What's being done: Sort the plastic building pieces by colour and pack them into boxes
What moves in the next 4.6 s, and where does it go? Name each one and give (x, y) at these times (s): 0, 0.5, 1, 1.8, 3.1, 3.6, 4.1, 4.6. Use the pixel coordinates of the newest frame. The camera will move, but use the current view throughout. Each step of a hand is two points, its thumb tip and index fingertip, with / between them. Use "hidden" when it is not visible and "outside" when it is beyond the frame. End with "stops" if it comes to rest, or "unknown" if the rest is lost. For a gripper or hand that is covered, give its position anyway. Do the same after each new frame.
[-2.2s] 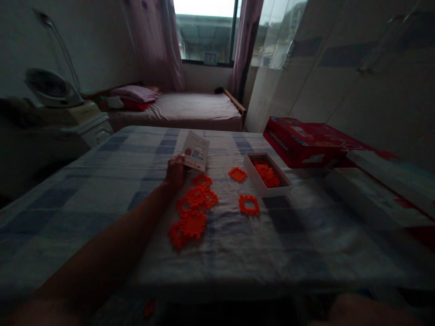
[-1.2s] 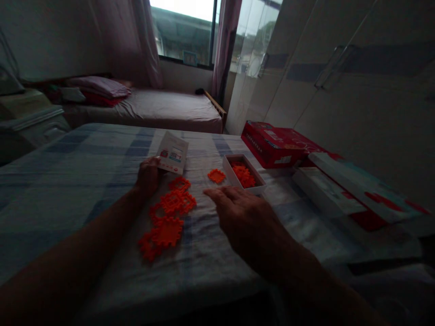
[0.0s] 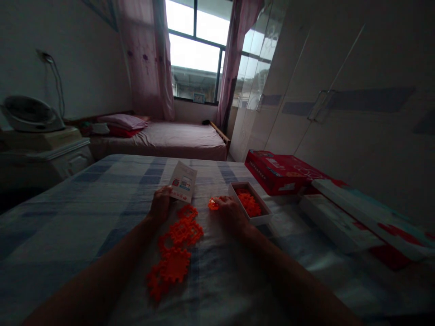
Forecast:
orange square frame piece: (220, 201) (250, 187) hidden hidden hidden hidden hidden hidden
orange toothed square piece: (214, 205) (248, 189) hidden hidden hidden hidden hidden hidden
bunch of orange gear pieces: (173, 263) (173, 263) (173, 263) (188, 227) (204, 216) (251, 200) stops
right hand: (219, 208)/(212, 203) (251, 187)/(246, 182) (249, 198)/(244, 190) (179, 248)/(178, 239) (206, 219)/(202, 207) (255, 199)/(251, 187) (243, 175)/(244, 172) (254, 205)/(253, 206)

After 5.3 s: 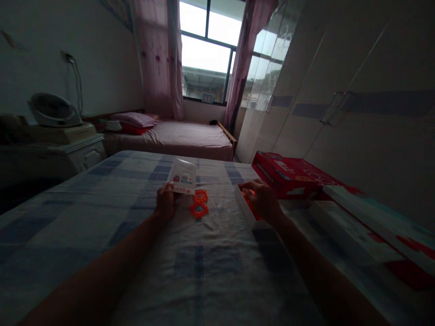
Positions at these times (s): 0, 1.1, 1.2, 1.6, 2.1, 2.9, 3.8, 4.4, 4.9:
orange ring piece: (198, 210) (195, 202) (198, 200) (236, 187) (259, 199) (250, 195) hidden hidden hidden
orange lattice square piece: (200, 197) (200, 197) (200, 197) (200, 197) (200, 197) (200, 197) (200, 197) (201, 184) (212, 184)
right hand: (242, 191)/(239, 190) (196, 207)/(197, 203) (198, 203)/(199, 202) (236, 194)/(238, 186) (258, 203)/(260, 199) (252, 191)/(251, 189) (249, 191)/(250, 191) (197, 192)/(200, 181) (212, 190)/(213, 180)

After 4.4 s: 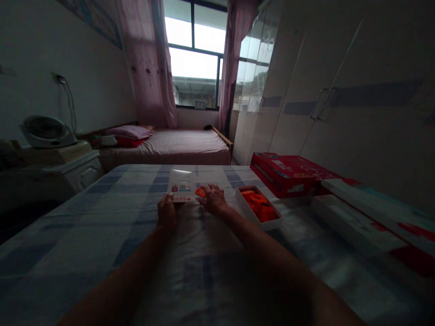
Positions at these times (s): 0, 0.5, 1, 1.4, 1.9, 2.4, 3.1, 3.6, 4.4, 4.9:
white printed box lid: (181, 186) (181, 185) (184, 185) (184, 186) (184, 185) (187, 185) (191, 185) (261, 193) (258, 200) (286, 213)
white box of orange pieces: (258, 206) (258, 206) (258, 206) (258, 206) (258, 206) (258, 206) (258, 206) (258, 206) (258, 209) (284, 221)
orange lattice square piece: (202, 192) (215, 191) (266, 210) hidden hidden hidden hidden hidden hidden hidden
right hand: (199, 200)/(200, 188) (213, 196)/(214, 186) (263, 211)/(263, 203) (270, 208)/(265, 204) (269, 207)/(266, 206) (263, 210)/(259, 205) (272, 202)/(267, 198) (275, 199)/(272, 190) (272, 200)/(269, 194) (301, 215)/(296, 207)

